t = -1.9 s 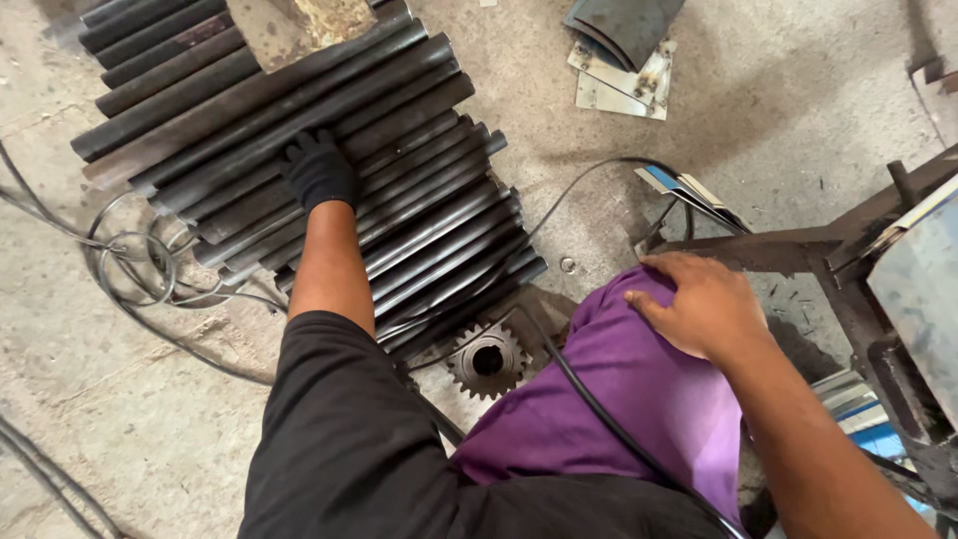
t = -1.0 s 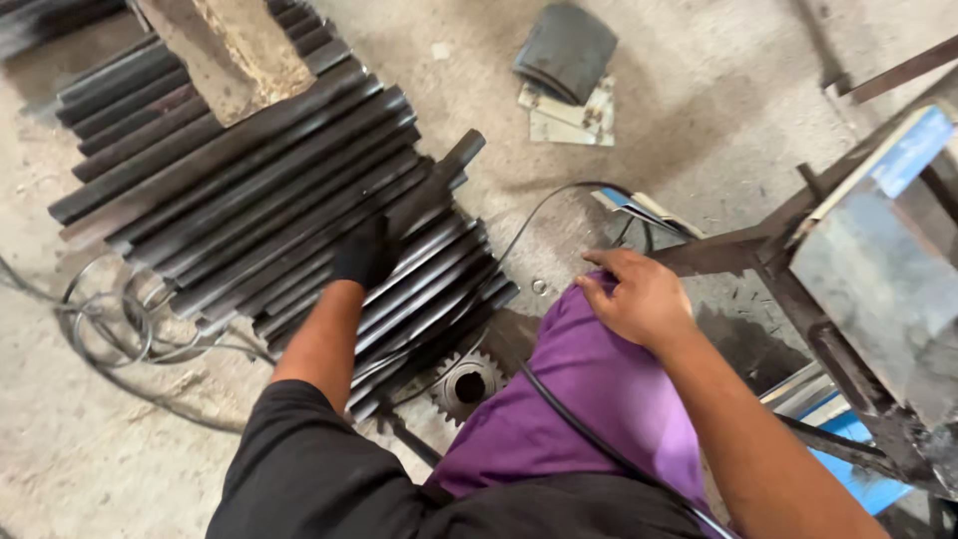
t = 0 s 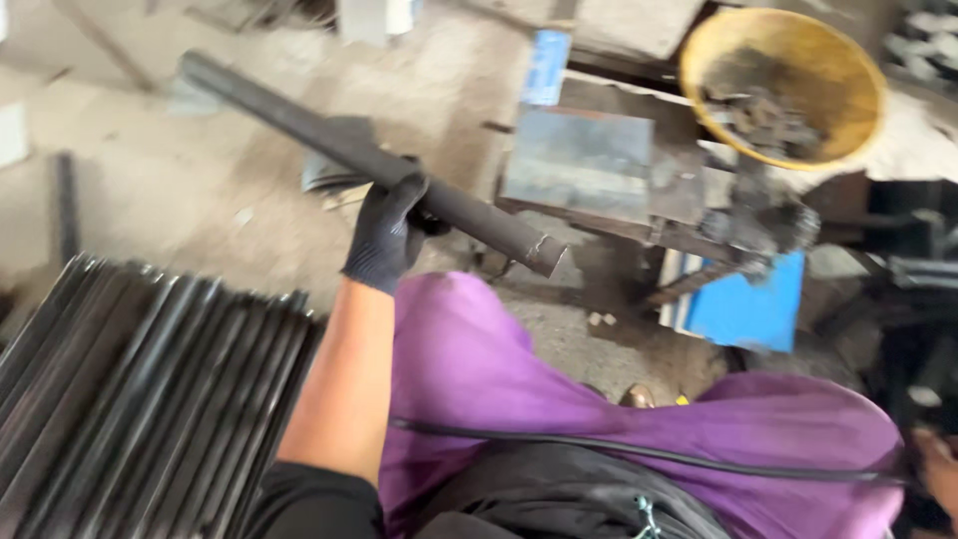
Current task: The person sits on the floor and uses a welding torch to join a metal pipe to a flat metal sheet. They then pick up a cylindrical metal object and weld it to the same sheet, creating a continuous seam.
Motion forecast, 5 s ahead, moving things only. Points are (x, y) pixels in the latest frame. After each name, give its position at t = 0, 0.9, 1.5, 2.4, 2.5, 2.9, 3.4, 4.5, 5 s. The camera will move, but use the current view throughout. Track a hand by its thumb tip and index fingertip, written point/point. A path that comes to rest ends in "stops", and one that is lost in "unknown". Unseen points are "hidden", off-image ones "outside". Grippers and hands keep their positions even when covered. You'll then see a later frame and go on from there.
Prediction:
dark metal pipe: (374, 162) (463, 139) (501, 128) (504, 147) (502, 148) (505, 152) (521, 163) (503, 101) (506, 110)
welding electrode holder with cable: hidden outside (762, 263) (717, 250) (708, 247) (712, 242) (731, 256) (706, 241) (701, 228)
left hand: (416, 179)/(412, 158) (516, 169)/(489, 134) (561, 169)/(525, 123) (561, 178)/(519, 130) (557, 178)/(519, 134) (559, 186)/(534, 147) (560, 187)/(546, 153) (541, 128)/(501, 81) (550, 147)/(509, 100)

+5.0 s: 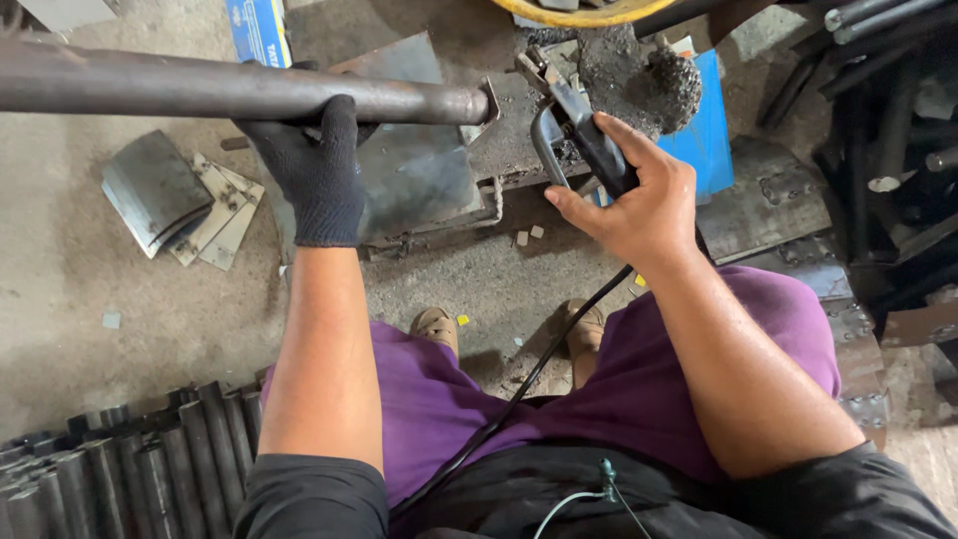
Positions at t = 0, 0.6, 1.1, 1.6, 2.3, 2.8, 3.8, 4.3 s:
welding electrode holder with cable: (578, 129) (576, 129) (577, 130) (578, 126) (571, 126) (569, 124) (550, 131) (544, 132)
right hand: (552, 193)/(606, 116) (551, 193)/(605, 117) (551, 192)/(605, 116) (552, 192)/(604, 116) (545, 193)/(598, 117) (544, 193)/(594, 115) (528, 208)/(575, 122) (523, 207)/(567, 120)

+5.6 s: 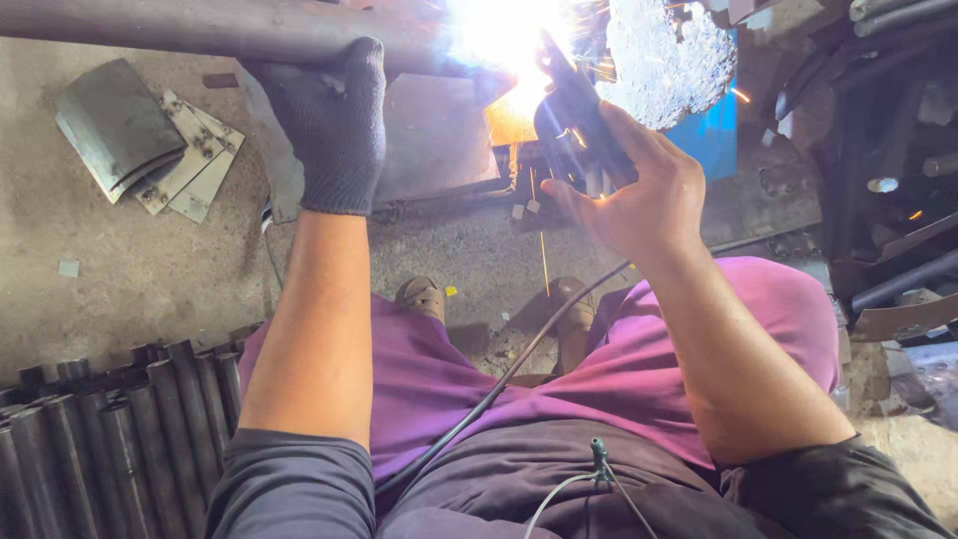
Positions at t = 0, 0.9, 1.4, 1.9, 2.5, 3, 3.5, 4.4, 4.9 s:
welding electrode holder with cable: (581, 114) (585, 112) (646, 102) (589, 153) (552, 155) (561, 147) (572, 140) (585, 133) (732, 79)
left hand: (366, 46)/(258, 5) (373, 49)/(250, 19) (369, 50)/(238, 15) (364, 37)/(267, 10) (369, 38)/(279, 11) (373, 35)/(285, 3) (370, 42)/(276, 5) (371, 39)/(277, 9) (302, 5)/outside
right hand: (548, 186)/(606, 100) (555, 189)/(611, 105) (673, 117)/(657, 81) (613, 188)/(621, 136) (573, 190)/(574, 149) (578, 180)/(578, 137) (590, 172)/(596, 126) (614, 165)/(625, 117) (798, 77)/(726, 88)

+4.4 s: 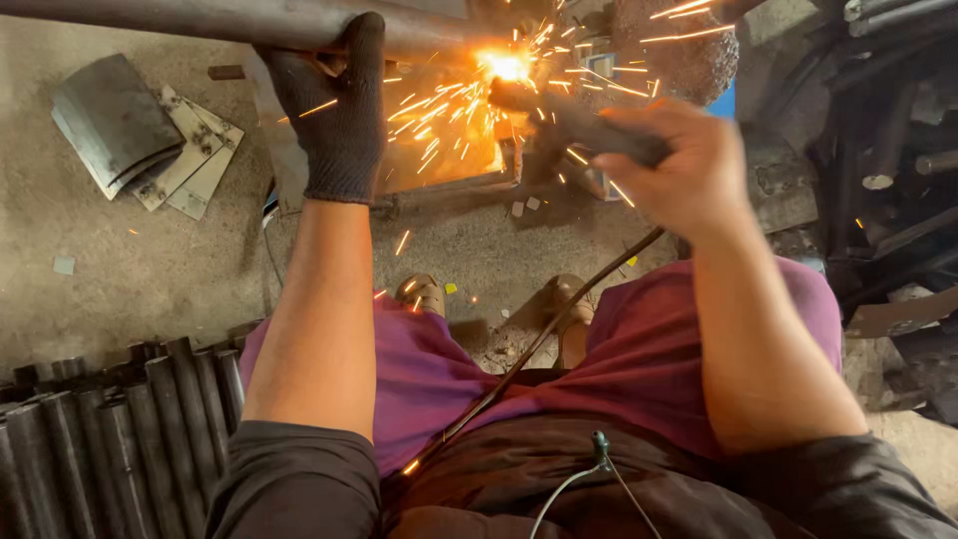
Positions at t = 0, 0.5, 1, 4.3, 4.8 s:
dark metal pipe: (275, 18) (272, 15) (202, 41) outside outside
welding electrode holder with cable: (584, 126) (729, 74) (637, 78) (659, 72) (822, 169)
flat grey metal sheet: (401, 102) (401, 102) (401, 102) outside (565, 12)
left hand: (372, 29)/outside outside outside outside outside
right hand: (612, 158)/(624, 110) (792, 72)/(723, 82) (639, 137)/(658, 65) (739, 108)/(654, 89) (887, 226)/(797, 171)

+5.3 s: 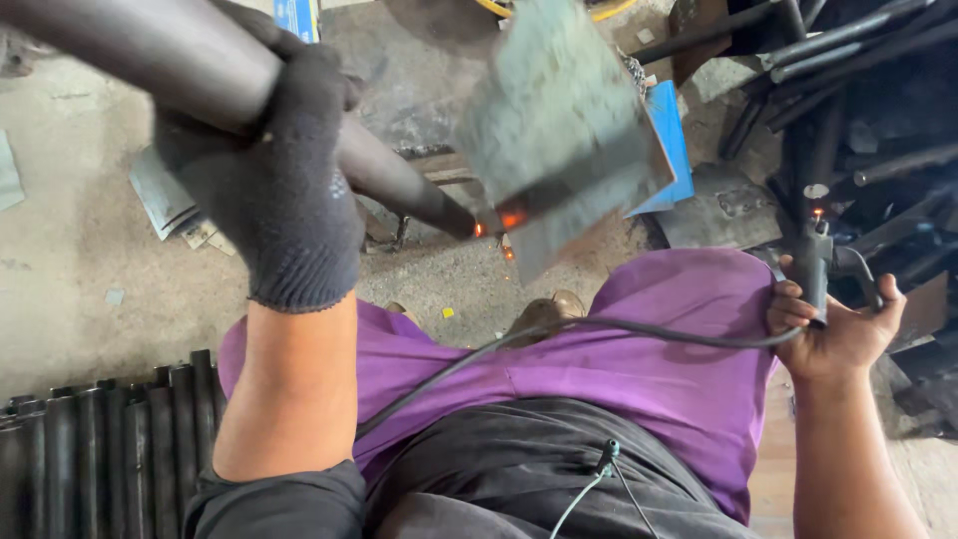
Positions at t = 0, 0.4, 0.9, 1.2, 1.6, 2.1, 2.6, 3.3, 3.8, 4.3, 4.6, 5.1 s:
dark metal pipe: (307, 127) (498, 148) (498, 264) (498, 281) (498, 266) (489, 253) stops
welding electrode holder with cable: (816, 273) (844, 282) (863, 289) (874, 282) (875, 169) (719, 79) (767, 107) (679, 114) (600, 190) (594, 197) (587, 194) (638, 162)
flat grey metal sheet: (561, 135) (546, 236) (480, 242) (483, 242) (484, 229) stops
thin welding rod: hidden hidden hidden hidden hidden hidden hidden (154, 297) (396, 284) (455, 279) (454, 282) (474, 204)
left hand: (325, 70)/(270, 50) (525, 166)/(505, 131) (507, 272)/(514, 277) (503, 302)/(507, 306) (497, 271)/(501, 268) (388, 161)/(380, 155) (315, 135)/(315, 146) (95, 346)/(107, 342) (425, 246)/(420, 242) (494, 258)/(493, 242) (499, 259)/(497, 248) (440, 231)/(432, 223)
right hand: (895, 284)/(794, 272) (930, 299)/(823, 284) outside/(840, 299) (956, 302)/(848, 290) (850, 195)/(864, 148) (678, 121)/(707, 93) (727, 129)/(747, 121) (654, 138)/(670, 108) (597, 223)/(607, 175) (596, 232)/(599, 185) (592, 231)/(592, 190) (635, 190)/(632, 143)

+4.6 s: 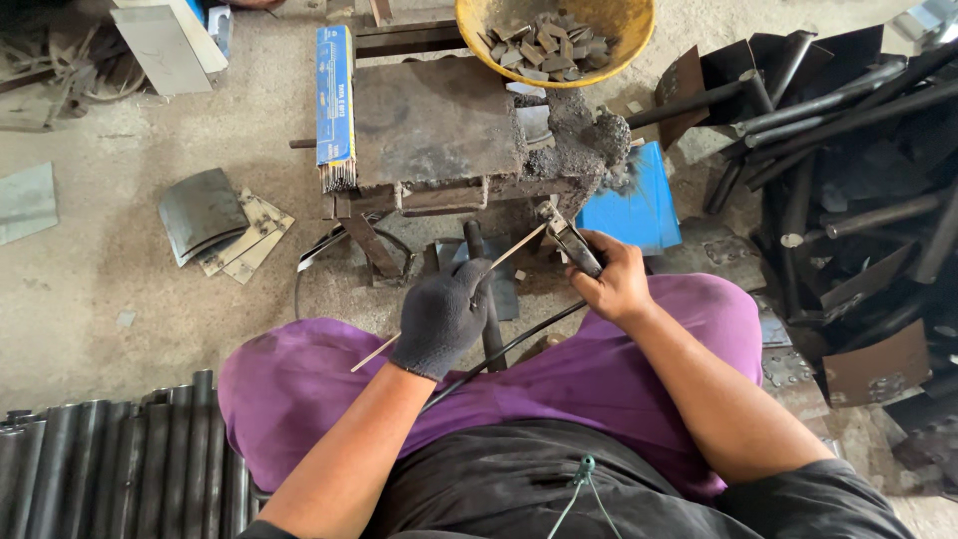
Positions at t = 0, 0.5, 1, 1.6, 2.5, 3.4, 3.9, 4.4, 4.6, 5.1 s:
dark metal pipe: (488, 304) (488, 304) (488, 304) (486, 296) (491, 271) stops
welding electrode holder with cable: (569, 240) (611, 215) (616, 282) (766, 324) (774, 309) (774, 308) (773, 317) (765, 319) (754, 310) (756, 317)
flat grey metal sheet: (482, 277) (482, 277) (482, 277) (475, 272) (475, 257) (486, 260) (484, 270) stops
thin welding rod: (449, 298) (471, 235) (520, 179) (759, 200) (747, 191) (757, 189) (759, 196) (752, 197) (744, 190) (756, 196)
left hand: (490, 280)/(488, 270) (441, 255)/(435, 248) (457, 182)/(454, 169) (517, 338)/(491, 354) (525, 299)/(516, 305) (526, 297)/(520, 305) (519, 305)/(507, 307) stops
right hand: (573, 270)/(573, 237) (609, 237)/(607, 202) (615, 298)/(606, 270) (813, 307)/(758, 304) (820, 289)/(767, 301) (821, 293)/(766, 302) (820, 299)/(760, 307) (811, 301)/(753, 308) (799, 293)/(744, 300) (805, 302)/(749, 308)

